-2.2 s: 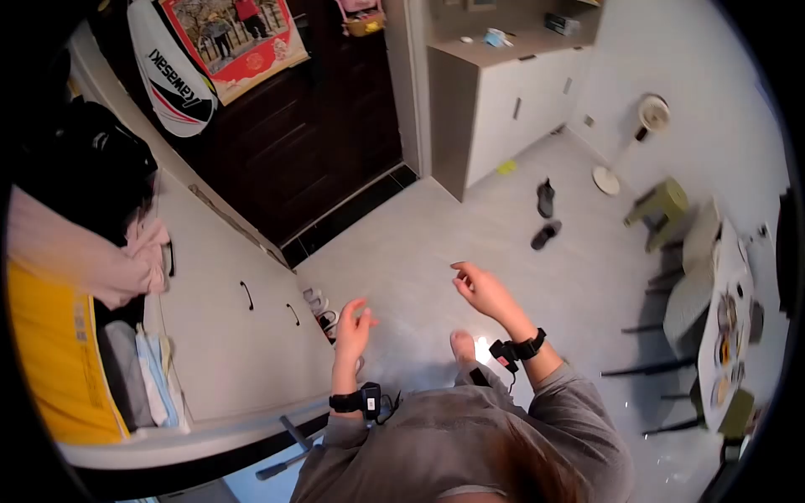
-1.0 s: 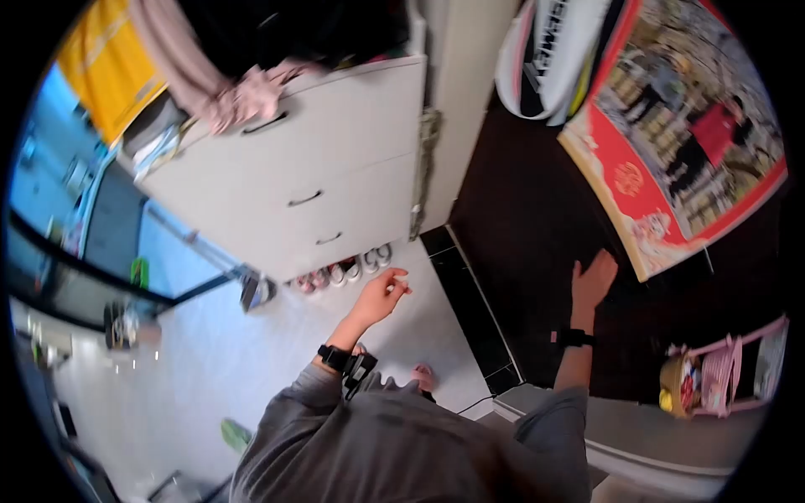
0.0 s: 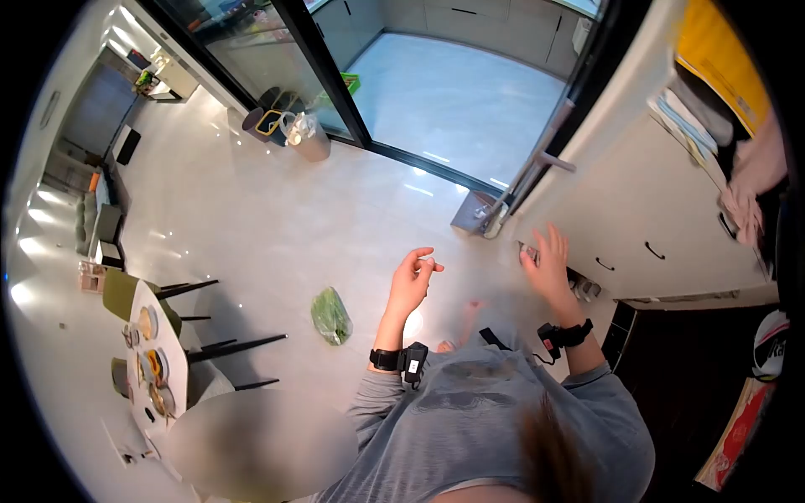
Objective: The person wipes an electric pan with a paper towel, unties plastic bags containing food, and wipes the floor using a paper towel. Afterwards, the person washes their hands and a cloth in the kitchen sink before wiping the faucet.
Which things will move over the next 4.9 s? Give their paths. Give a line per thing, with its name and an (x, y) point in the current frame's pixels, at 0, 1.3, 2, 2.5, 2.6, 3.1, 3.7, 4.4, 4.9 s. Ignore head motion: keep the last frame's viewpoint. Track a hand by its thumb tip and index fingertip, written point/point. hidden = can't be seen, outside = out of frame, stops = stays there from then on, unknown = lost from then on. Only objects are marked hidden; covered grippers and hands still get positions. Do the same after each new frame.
left hand: (431, 258)/(431, 250) (490, 10)/(492, 13) outside outside outside outside outside (289, 12)/(281, 15) (289, 10)/(281, 13)
right hand: (526, 251)/(538, 228) (543, 45)/(549, 46) (572, 14)/(574, 16) outside outside outside outside outside (294, 4)/(291, 5)

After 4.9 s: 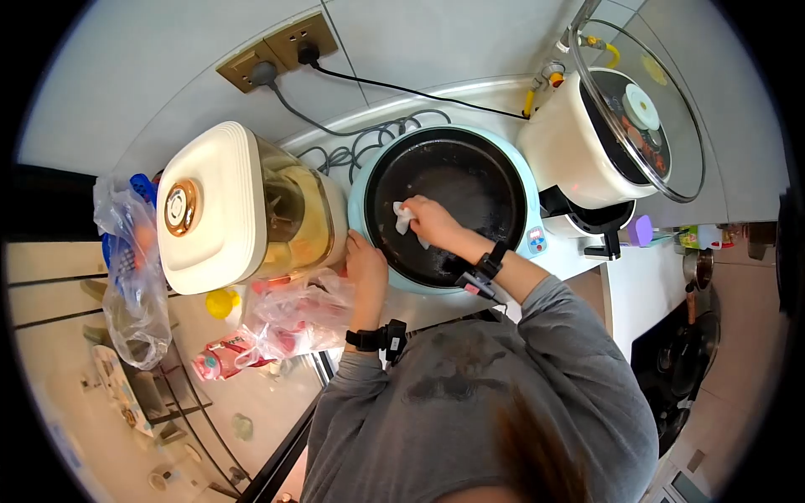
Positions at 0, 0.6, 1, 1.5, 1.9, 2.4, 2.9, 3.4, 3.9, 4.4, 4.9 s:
crumpled white paper towel: (404, 218) (383, 186) (430, 247) (426, 240) (441, 196) (428, 188) (404, 254) (421, 149) (476, 227) (433, 223) (485, 220)
right hand: (412, 217)/(406, 205) (392, 181)/(384, 176) (434, 260)/(425, 264) (434, 233)/(423, 235) (448, 185)/(442, 175) (441, 187)/(434, 177) (413, 251)/(403, 252) (435, 148)/(435, 144) (490, 233)/(486, 221) (442, 206)/(436, 199) (497, 215)/(493, 205)

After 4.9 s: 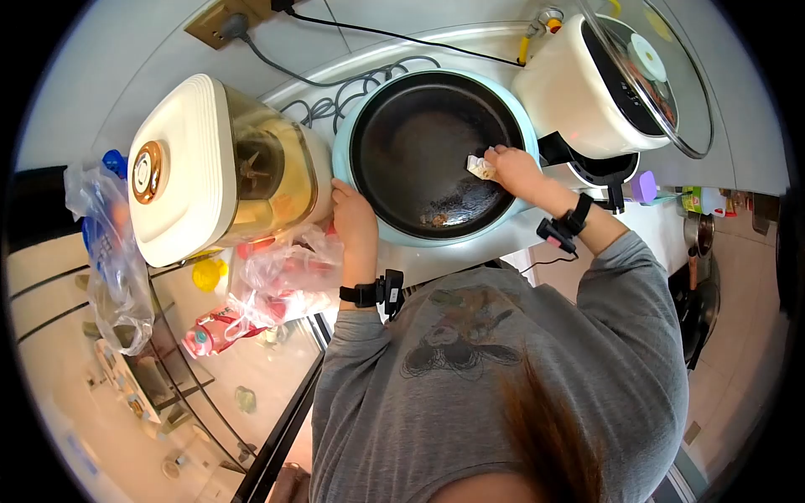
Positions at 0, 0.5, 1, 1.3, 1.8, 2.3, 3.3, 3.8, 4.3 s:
crumpled white paper towel: (481, 167) (430, 206) (407, 211) (435, 227) (450, 172) (416, 213) (455, 218) (451, 206) (427, 87)
right hand: (493, 162)/(489, 152) (440, 206)/(442, 203) (427, 216)/(407, 213) (442, 224)/(429, 222) (456, 163)/(449, 147) (426, 205)/(411, 198) (472, 215)/(464, 209) (465, 202)/(457, 197) (434, 86)/(433, 87)

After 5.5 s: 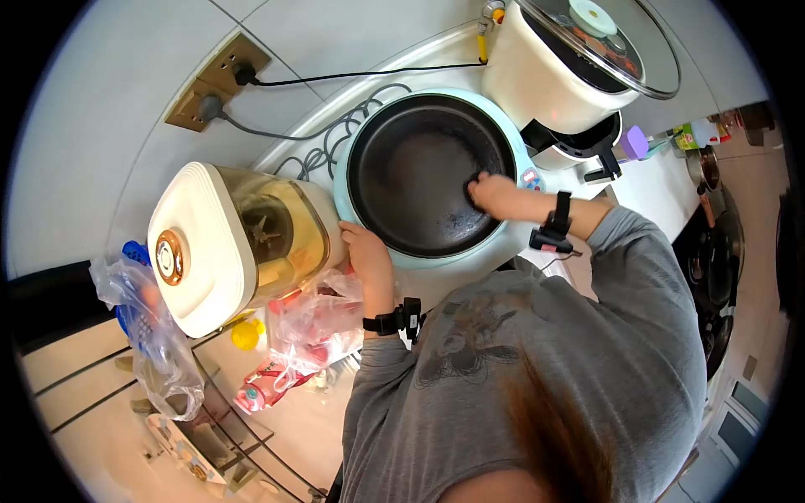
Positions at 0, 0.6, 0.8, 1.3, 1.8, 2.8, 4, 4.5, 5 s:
crumpled white paper towel: hidden (460, 204) (517, 216) (626, 334) (636, 401) (558, 496) (612, 478) (627, 458) (629, 437)
left hand: (357, 232)/(339, 220) (358, 232)/(342, 218) (402, 224)/(389, 210) (634, 352)/(651, 339) (645, 421)/(654, 424) outside (614, 491)/(614, 489) (631, 470)/(633, 465) (641, 437)/(636, 436)
right hand: (489, 201)/(479, 190) (474, 210)/(460, 192) (542, 231)/(533, 206) (651, 360)/(657, 353) (647, 420)/(650, 418) outside (611, 491)/(614, 488) (628, 472)/(630, 468) (632, 450)/(633, 449)

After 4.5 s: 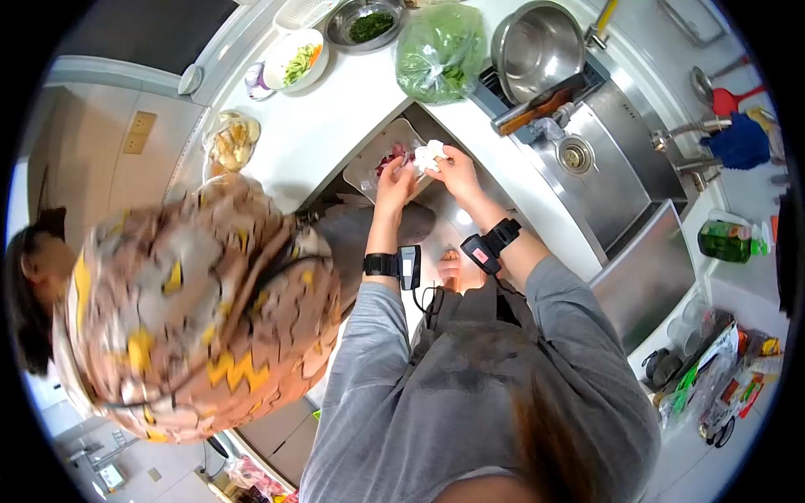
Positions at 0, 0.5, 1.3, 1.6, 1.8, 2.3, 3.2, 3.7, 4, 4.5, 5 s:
crumpled white paper towel: (428, 157) (404, 164) stops
tied bunch of clear plastic food bags: (230, 148) (230, 148) (230, 148) (230, 148) (230, 148) (230, 148) (198, 161) (198, 175) (219, 219) (215, 228) (235, 208)
left hand: (412, 160)/(407, 157) (360, 167)/(383, 161) (358, 169)/(382, 158) (376, 147)/(391, 138) (385, 155)/(391, 154) (301, 122)/(297, 125) (194, 130)/(191, 136) (183, 142)/(182, 147) (200, 173)/(201, 178) (217, 156)/(216, 159) (248, 126)/(249, 131)
right hand: (435, 154)/(431, 145) (405, 159)/(403, 156) (395, 158)/(386, 146) (395, 157)/(404, 146) (393, 160)/(403, 149) (359, 127)/(360, 131) (313, 119)/(317, 127) (341, 128)/(343, 135) (352, 146)/(352, 154) (321, 147)/(319, 143) (281, 144)/(265, 123)

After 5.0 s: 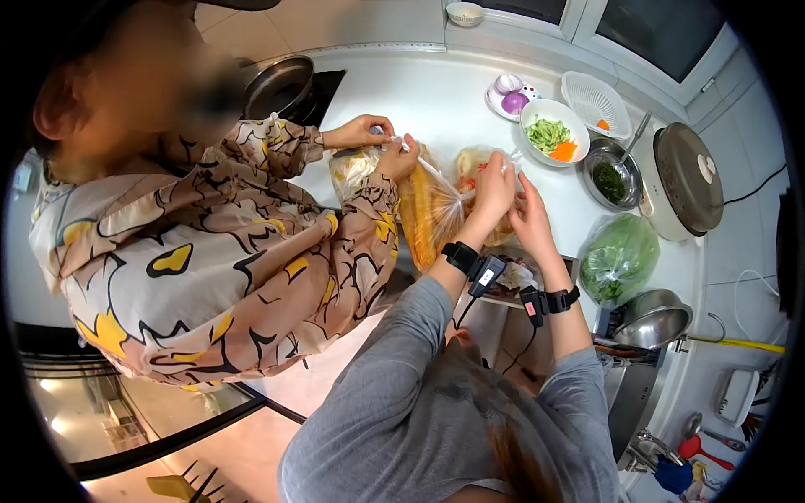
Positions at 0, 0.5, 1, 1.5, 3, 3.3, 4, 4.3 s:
tied bunch of clear plastic food bags: (430, 199) (430, 194) (437, 194) (422, 198) (340, 142) (332, 152) (293, 132) (288, 138)
left hand: (512, 162)/(504, 161) (496, 185)/(491, 167) (454, 187)/(455, 181) (439, 190)/(436, 187) (317, 144)/(317, 145) (307, 147)/(307, 148) (252, 134)/(250, 135) (254, 140)/(253, 142)
right hand: (510, 205)/(519, 175) (504, 184)/(504, 173) (515, 171)/(514, 163) (501, 181)/(499, 175) (352, 119)/(353, 124) (346, 126)/(350, 129) (291, 108)/(295, 112) (283, 116)/(286, 121)

